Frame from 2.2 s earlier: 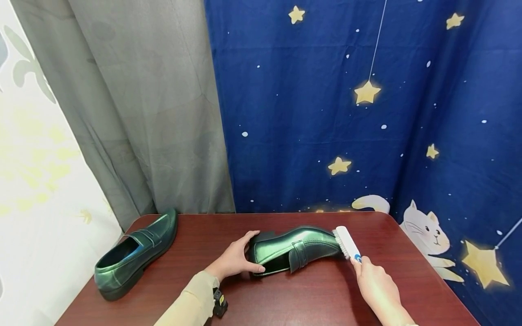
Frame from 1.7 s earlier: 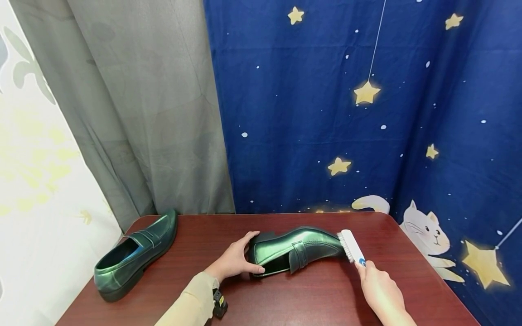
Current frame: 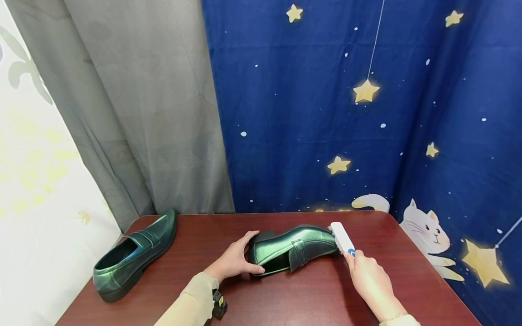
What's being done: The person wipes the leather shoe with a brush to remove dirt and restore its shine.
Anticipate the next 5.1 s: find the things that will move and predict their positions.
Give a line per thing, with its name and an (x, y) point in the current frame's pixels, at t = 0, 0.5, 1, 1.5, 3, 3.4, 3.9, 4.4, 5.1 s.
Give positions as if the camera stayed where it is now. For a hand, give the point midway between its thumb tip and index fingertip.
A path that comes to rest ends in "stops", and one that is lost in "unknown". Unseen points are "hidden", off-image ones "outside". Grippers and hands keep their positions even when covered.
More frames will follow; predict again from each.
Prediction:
white shoe brush: (343, 241) (334, 236) (317, 232) (303, 234) (277, 245) (278, 245) (292, 244) (306, 240) (338, 241)
right hand: (347, 260) (339, 256) (322, 250) (307, 254) (283, 263) (285, 264) (300, 264) (313, 258) (344, 262)

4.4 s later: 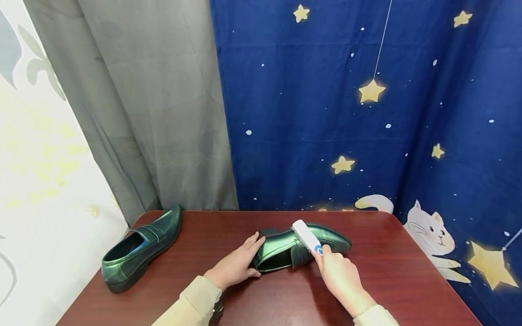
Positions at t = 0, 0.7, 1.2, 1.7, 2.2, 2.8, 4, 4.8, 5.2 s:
green leather loafer: (298, 247) (297, 243) (298, 236) (299, 230) (296, 227) (296, 227) (296, 218) stops
white shoe brush: (309, 238) (341, 240) (357, 245) (360, 251) (360, 250) (358, 249) (354, 252) (338, 252) (330, 255)
left hand: (258, 256) (258, 251) (259, 240) (260, 228) (260, 217) (261, 225) (240, 221) (180, 231) (147, 240)
right hand: (316, 256) (347, 260) (363, 264) (364, 269) (365, 270) (362, 268) (358, 270) (343, 273) (336, 276)

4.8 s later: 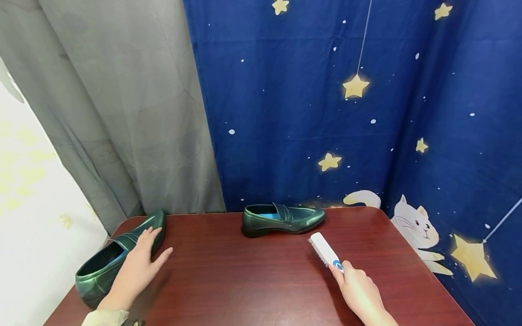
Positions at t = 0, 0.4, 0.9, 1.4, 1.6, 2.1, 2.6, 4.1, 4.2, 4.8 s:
green leather loafer: (119, 254) (119, 254) (124, 257) (127, 256) (134, 258) (165, 263) (195, 266) (252, 255) (254, 255) (261, 252)
white shoe brush: (326, 252) (319, 255) (314, 256) (311, 257) (309, 257) (304, 256) (300, 254) (282, 253) (281, 253) (273, 249)
left hand: (162, 238) (125, 251) (93, 270) (92, 278) (97, 279) (118, 279) (145, 267) (209, 240) (213, 240) (223, 244)
right hand: (332, 273) (325, 276) (321, 278) (316, 278) (314, 278) (309, 277) (306, 277) (287, 275) (286, 274) (277, 270)

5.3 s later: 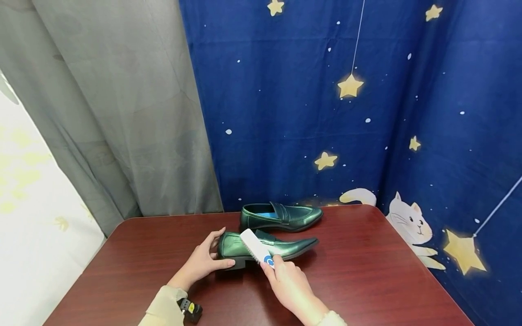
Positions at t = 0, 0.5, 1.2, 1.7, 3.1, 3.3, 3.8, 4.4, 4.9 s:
white shoe brush: (258, 248) (242, 245) (231, 244) (237, 245) (278, 243) (291, 242) (310, 238) (322, 234) (331, 233)
right hand: (262, 268) (246, 266) (236, 265) (242, 266) (285, 265) (297, 263) (316, 259) (330, 255) (338, 253)

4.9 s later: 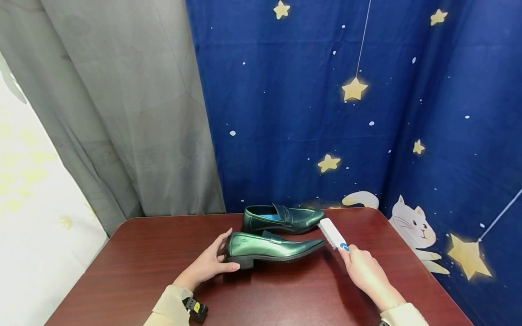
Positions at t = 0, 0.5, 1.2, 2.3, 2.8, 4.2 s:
white shoe brush: (334, 235) (326, 239) (313, 242) (289, 248) (277, 247) (248, 245)
right hand: (341, 256) (332, 260) (319, 265) (295, 269) (283, 269) (255, 266)

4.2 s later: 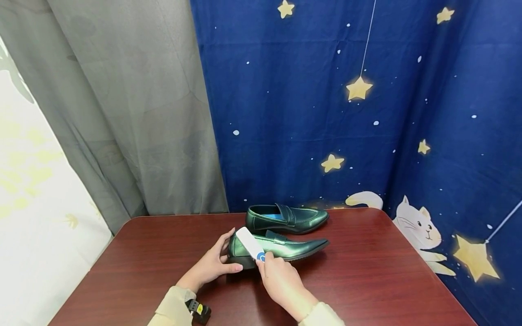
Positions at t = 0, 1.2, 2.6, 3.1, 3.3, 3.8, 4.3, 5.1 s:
white shoe brush: (251, 244) (238, 244) (248, 245) (255, 245) (259, 245) (268, 246) (277, 245) (294, 244)
right hand: (258, 266) (238, 268) (253, 269) (262, 268) (265, 268) (275, 268) (283, 268) (301, 267)

